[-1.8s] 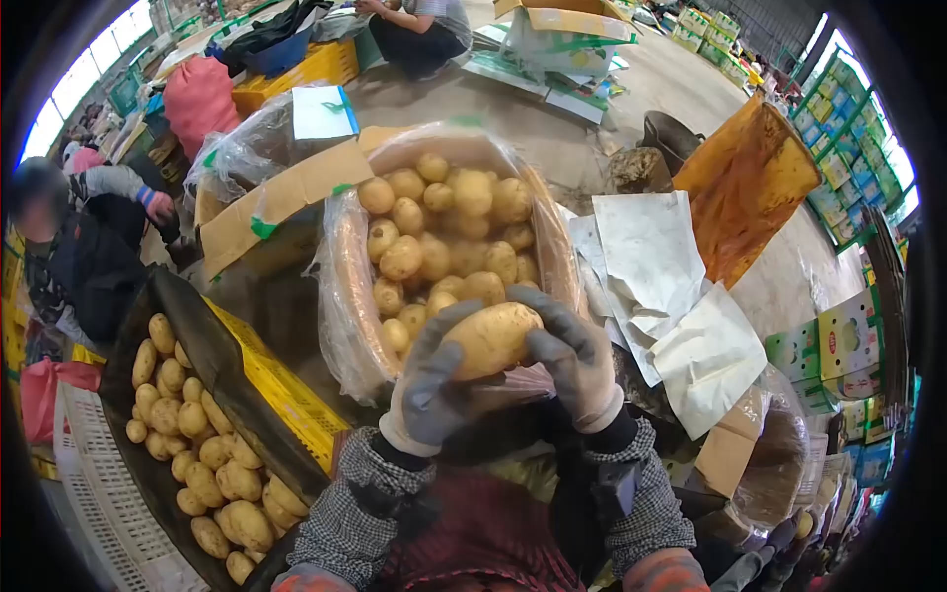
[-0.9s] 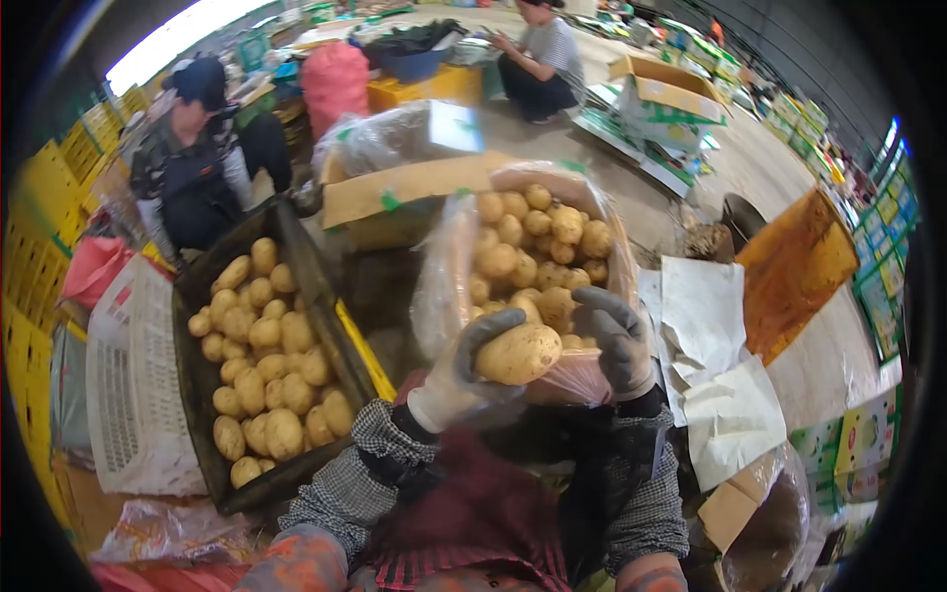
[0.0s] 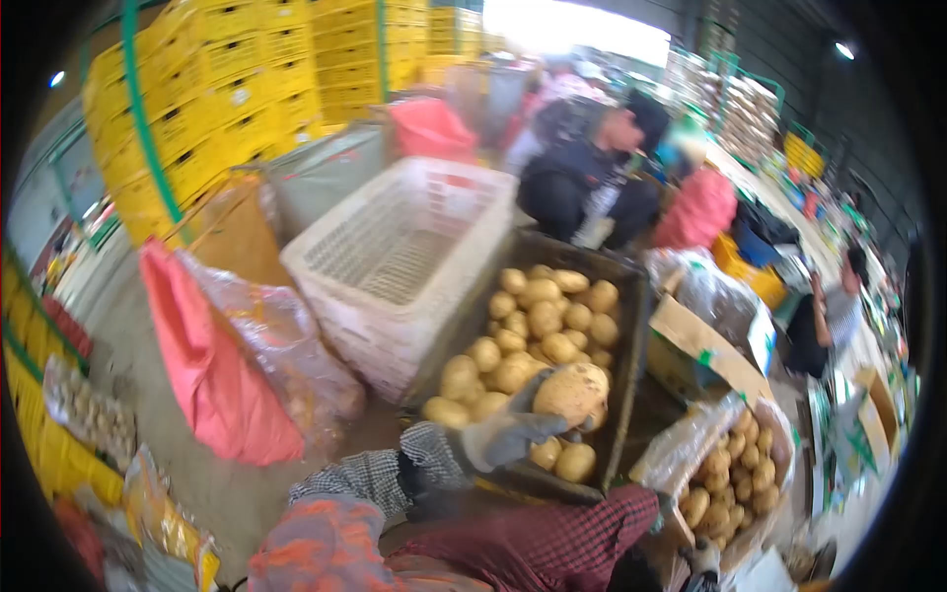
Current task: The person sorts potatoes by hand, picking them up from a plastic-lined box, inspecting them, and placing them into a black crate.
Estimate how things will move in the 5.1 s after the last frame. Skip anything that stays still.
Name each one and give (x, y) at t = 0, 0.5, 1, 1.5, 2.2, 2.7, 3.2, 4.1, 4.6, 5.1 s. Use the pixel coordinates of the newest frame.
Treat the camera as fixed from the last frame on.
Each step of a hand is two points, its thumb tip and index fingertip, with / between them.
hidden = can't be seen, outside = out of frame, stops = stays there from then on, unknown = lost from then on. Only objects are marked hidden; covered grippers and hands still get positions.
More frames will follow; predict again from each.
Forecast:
oblong potato with blemished end: (571, 397) (455, 398) (300, 324) hidden hidden hidden hidden hidden hidden hidden
round brownish potato: hidden hidden hidden hidden (719, 454) (749, 514) (739, 519) (748, 511) (671, 444) (560, 350)
left hand: (569, 426)/(584, 375) (449, 398)/(479, 381) (297, 319)/(302, 309) (545, 394)/(560, 362) (737, 483)/(739, 469) (743, 534)/(749, 496) (725, 545)/(752, 493) (748, 529)/(761, 486) (669, 483)/(681, 405) (568, 346)/(568, 325)
right hand: (681, 553)/(692, 542) (683, 548)/(695, 540) (686, 549)/(697, 539) (683, 549)/(693, 549) (712, 467)/(728, 445) (748, 525)/(767, 506) (743, 530)/(756, 513) (738, 537)/(758, 514) (718, 535)/(731, 520) (714, 546)/(722, 535)

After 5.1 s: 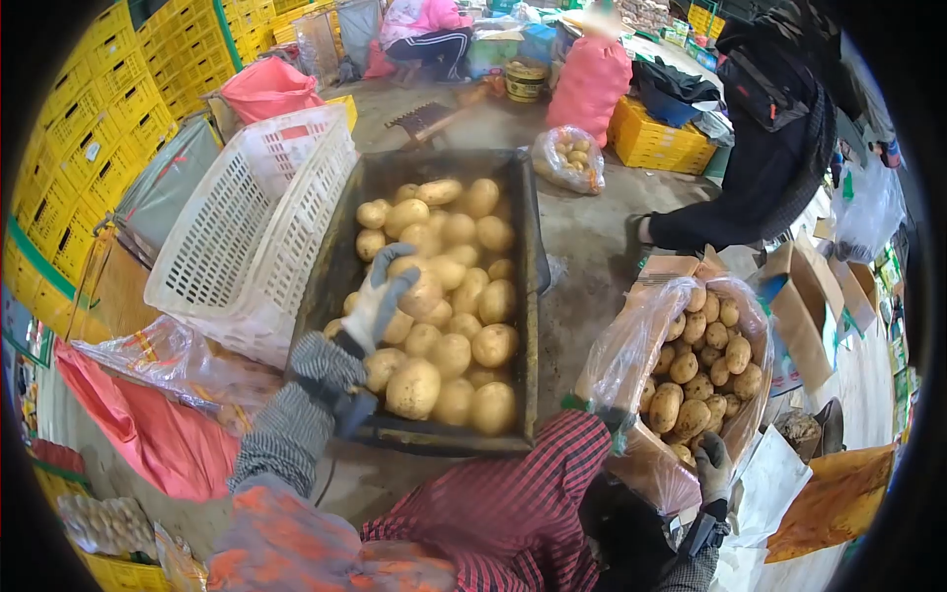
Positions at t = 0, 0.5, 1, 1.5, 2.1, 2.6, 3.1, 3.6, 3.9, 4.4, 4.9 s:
round brownish potato: (414, 286) (431, 310) (440, 308) stops
smooth round yellow potato: hidden hidden hidden hidden (678, 355) (732, 432) (733, 431) (737, 434) (705, 424) (350, 267) hidden
left hand: (420, 279)/(417, 252) (435, 293)/(443, 289) (457, 301)/(461, 285) (712, 367)/(727, 307) (680, 351)/(674, 328) (732, 413)/(738, 404) (735, 451)/(745, 391) (736, 459)/(744, 400) (710, 446)/(709, 396) (376, 273)/(369, 269) (405, 263)/(403, 242)
right hand: (699, 451)/(706, 435) (693, 444)/(699, 431) (675, 375)/(687, 352) (711, 413)/(718, 402) (667, 365)/(683, 345) (756, 444)/(750, 427) (734, 450)/(737, 422) (716, 461)/(755, 421) (695, 449)/(723, 406) (709, 443)/(724, 423) (721, 410)/(739, 393)

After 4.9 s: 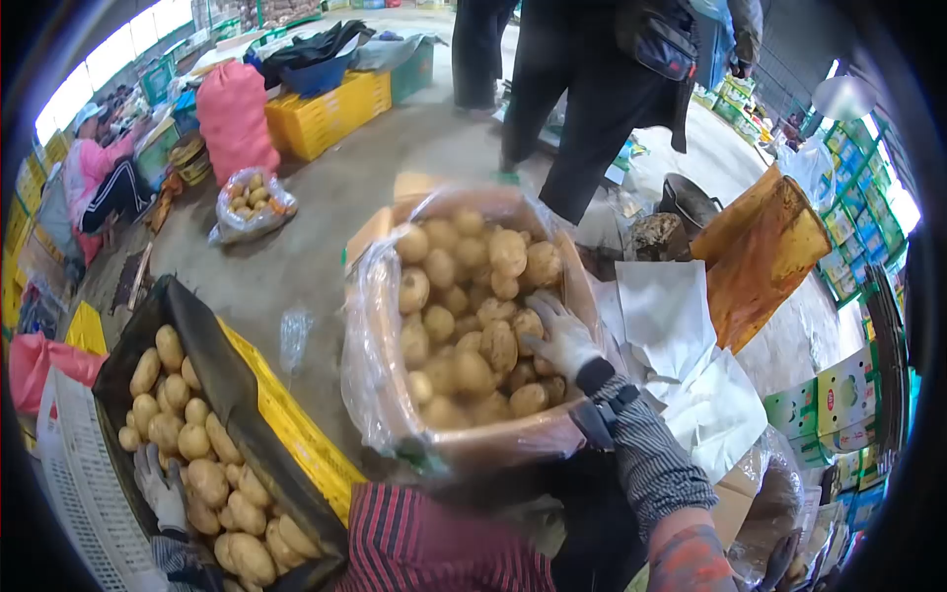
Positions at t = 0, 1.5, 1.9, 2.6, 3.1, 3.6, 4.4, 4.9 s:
large long potato: hidden hidden hidden (528, 398) (512, 415) (206, 541) hidden hidden
left hand: (167, 462)/(154, 444) (492, 408)/(490, 381) (482, 409)/(474, 378) (521, 445)/(491, 370) (523, 469)/(452, 355) (172, 525)/(180, 519) unknown
right hand: (528, 335)/(535, 299) (441, 335)/(433, 316) (443, 375)/(445, 344) (559, 419)/(561, 356) (526, 456)/(554, 395) (521, 404)/(528, 341) (571, 354)/(573, 321) (543, 298)/(546, 259)

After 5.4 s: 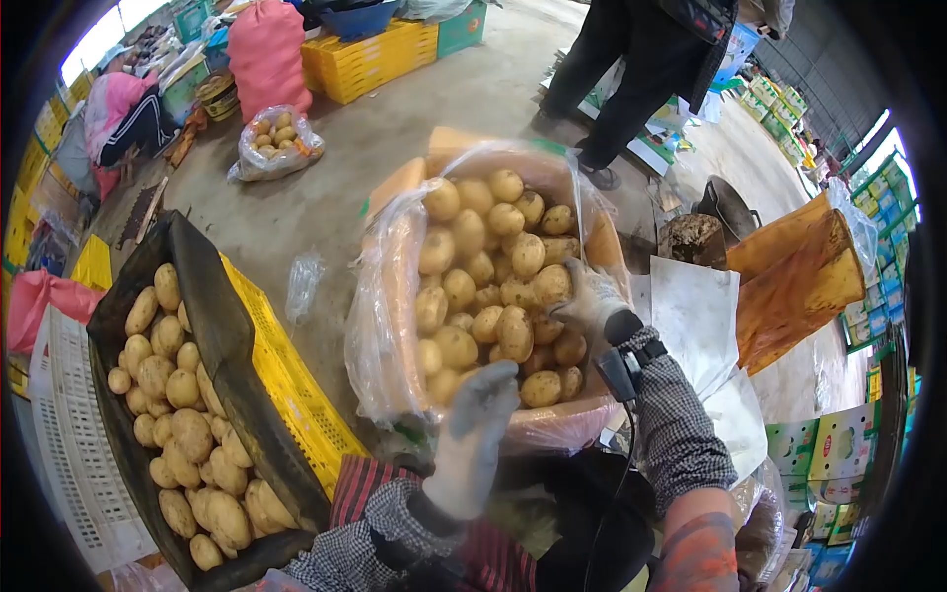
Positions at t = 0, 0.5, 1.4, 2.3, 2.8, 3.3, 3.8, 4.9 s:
large round speckled potato: (553, 287) (540, 372) (510, 429) (179, 375) (177, 341) hidden hidden hidden
oval potato with dark spots: hidden hidden hidden hidden hidden hidden (466, 247) (575, 434)
left hand: (507, 410)/(511, 380) (512, 404)/(492, 350) (446, 415)/(522, 374) (192, 373)/(167, 346) (201, 363)/(188, 324) (197, 365)/(187, 327) (200, 367)/(188, 328) (592, 482)/(571, 396)
right hand: (551, 312)/(567, 261) (592, 372)/(532, 350) (622, 435)/(608, 389) (571, 396)/(564, 365) (555, 378)/(553, 357) (486, 235)/(508, 202) (457, 266)/(478, 222) (623, 407)/(611, 387)

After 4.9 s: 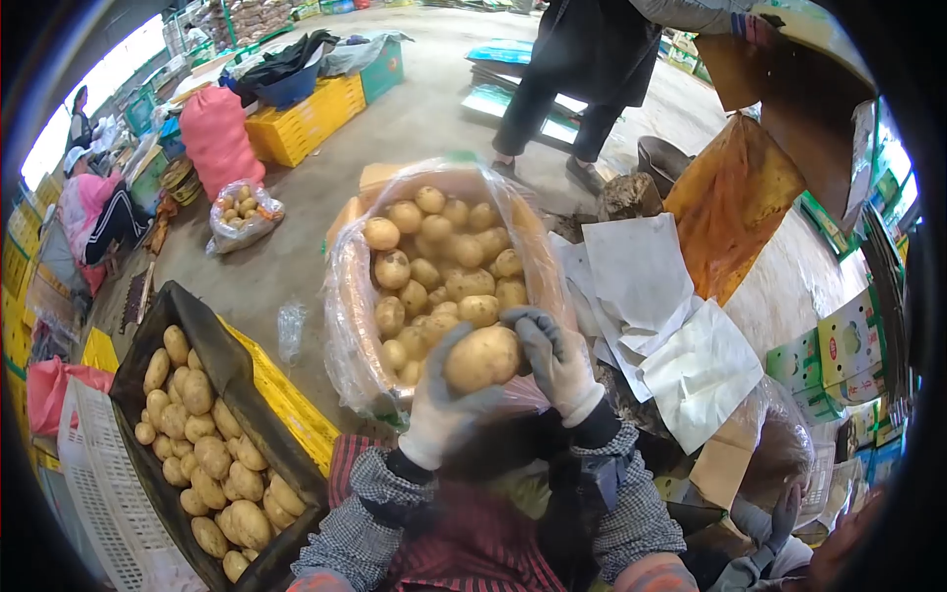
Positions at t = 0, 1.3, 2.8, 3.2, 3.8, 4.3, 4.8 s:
oval potato with dark spots: (482, 360) (459, 358) (456, 371) (248, 507) (230, 542) (470, 511) (277, 590)
left hand: (504, 395)/(467, 328) (469, 389)/(411, 321) (453, 397)/(436, 354) (262, 528)/(228, 473) (270, 556)/(184, 518) (477, 526)/(445, 483) outside/(240, 559)
right hand: (519, 330)/(510, 319) (504, 338)/(480, 336) (475, 373)/(481, 339) (455, 320)/(449, 312) (280, 520)/(233, 470) (450, 368)/(443, 341) (492, 315)/(487, 303)

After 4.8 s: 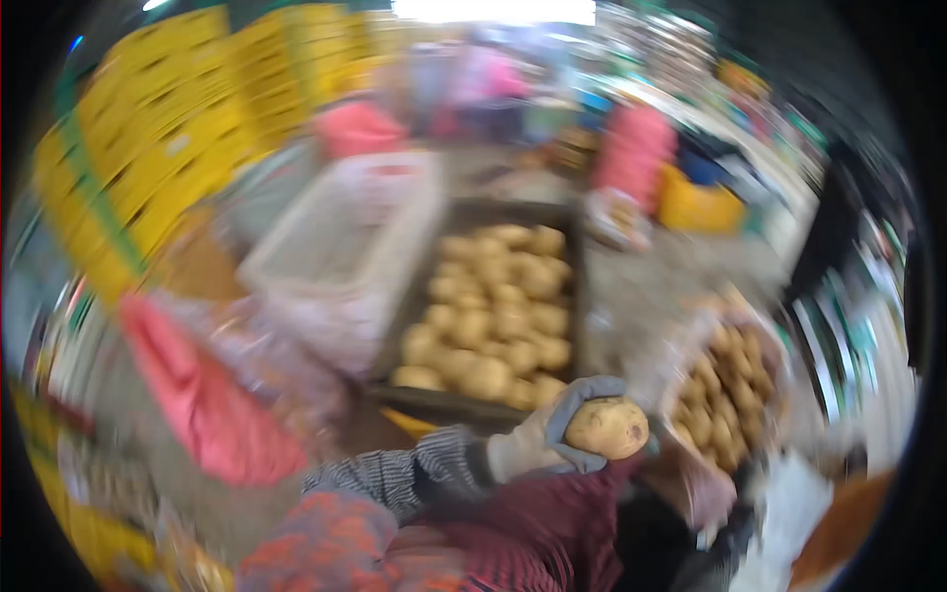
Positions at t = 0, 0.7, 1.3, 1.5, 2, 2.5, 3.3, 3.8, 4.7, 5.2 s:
oval potato with dark spots: (605, 428) (154, 346) hidden hidden hidden hidden hidden hidden hidden hidden
oval dirt-speckled potato: hidden hidden hidden hidden (733, 404) (768, 431) (745, 445) (760, 427) (642, 406) (540, 280)
left hand: (602, 468)/(615, 388) (149, 338)/(145, 346) (567, 270)/(567, 227) (720, 399)/(732, 378) (730, 415)/(743, 399) (772, 414)/(767, 418) (731, 463)/(749, 418) (745, 448)/(765, 383) (651, 400)/(659, 381) (545, 292)/(538, 272)
right hand: (746, 435)/(748, 428) (747, 418)/(747, 412) (774, 462)/(775, 453) (735, 464)/(743, 451) (742, 462)/(747, 454) (761, 451)/(795, 433) (772, 456)/(747, 449) (751, 444)/(773, 423) (766, 443)/(768, 428) (769, 440)/(768, 431)

